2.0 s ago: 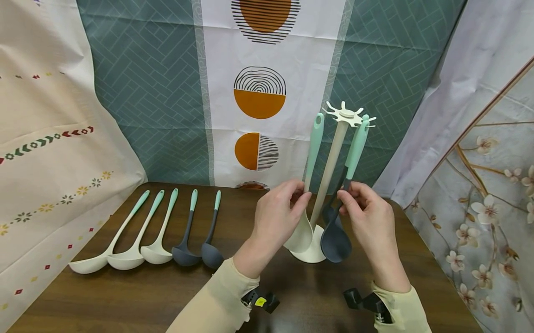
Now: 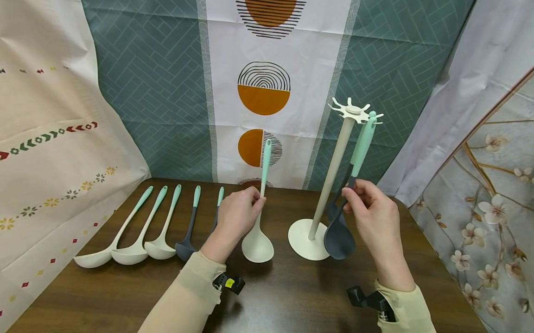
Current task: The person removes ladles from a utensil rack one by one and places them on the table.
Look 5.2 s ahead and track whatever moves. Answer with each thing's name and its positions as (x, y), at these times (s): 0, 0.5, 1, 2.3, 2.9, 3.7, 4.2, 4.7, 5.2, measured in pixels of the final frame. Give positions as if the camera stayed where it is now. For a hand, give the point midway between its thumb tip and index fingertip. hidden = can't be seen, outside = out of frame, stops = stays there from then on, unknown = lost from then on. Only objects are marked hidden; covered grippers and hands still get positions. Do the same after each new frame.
white ladle with mint handle: (261, 203) (255, 209) (249, 215) (240, 224) (239, 227) stops
left hand: (260, 201) (253, 206) (247, 212) (237, 221) (236, 225) (236, 228) (237, 226) (243, 204) (263, 191)
right hand: (343, 190) (343, 190) (343, 190) (343, 190) (343, 190) (343, 190) (343, 190) (343, 189) (352, 183)

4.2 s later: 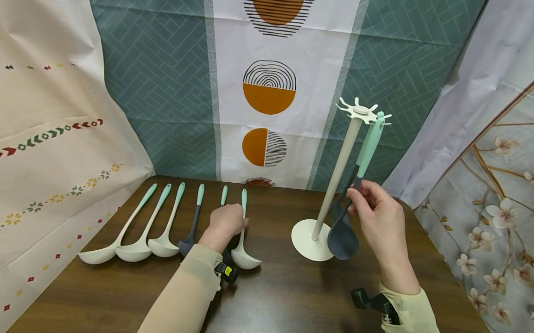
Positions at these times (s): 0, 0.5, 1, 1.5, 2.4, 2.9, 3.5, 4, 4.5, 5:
dark gray ladle with mint handle: (355, 186) (356, 186) (356, 185) (356, 185) (356, 185) (353, 190) (343, 193) (336, 193) (331, 193) (326, 191)
dark gray ladle with mint handle: (350, 179) (350, 179) (350, 179) (350, 179) (350, 182) (353, 186) (358, 186) (357, 189) stops
left hand: (240, 225) (247, 203) (268, 190) (302, 195) (342, 203) (349, 202) (339, 205) (333, 204) (329, 204) (323, 201)
right hand: (348, 191) (348, 190) (357, 184) (360, 175) (345, 179) (349, 185) (350, 195) (350, 198) stops

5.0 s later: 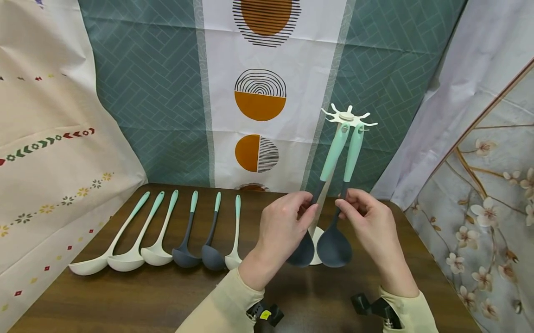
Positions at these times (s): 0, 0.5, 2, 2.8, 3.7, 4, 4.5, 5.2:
dark gray ladle with mint handle: (317, 194) (315, 194) (290, 188) (273, 199) (271, 216) (269, 219) (266, 222) (261, 228)
left hand: (314, 204) (311, 204) (289, 197) (272, 203) (268, 218) (266, 220) (263, 223) (259, 228)

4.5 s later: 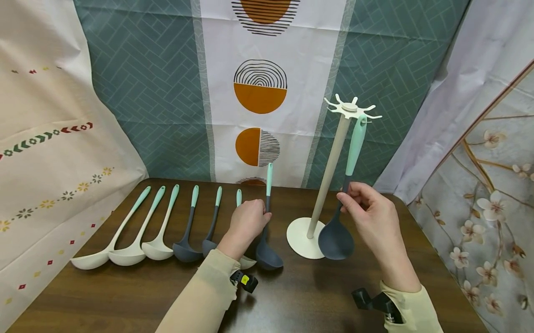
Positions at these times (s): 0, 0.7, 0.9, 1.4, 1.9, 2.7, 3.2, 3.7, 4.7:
dark gray ladle with mint handle: (267, 216) (262, 222) (262, 224) (261, 228) (261, 231) stops
dark gray ladle with mint handle: (345, 188) (345, 187) (345, 187) (345, 187) (345, 188) (345, 187) (347, 187) (343, 186) (334, 189)
left hand: (264, 218) (260, 222) (260, 224) (259, 227) (258, 229) (258, 230) (262, 218) (259, 200) (247, 208)

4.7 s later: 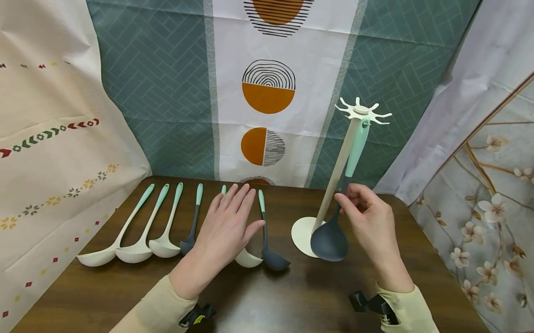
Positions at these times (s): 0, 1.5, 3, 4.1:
dark gray ladle with mint handle: (343, 190) (302, 218) (293, 226) hidden
left hand: (256, 207) (240, 217) (261, 214) unknown
right hand: (338, 196) (297, 211) (288, 221) unknown

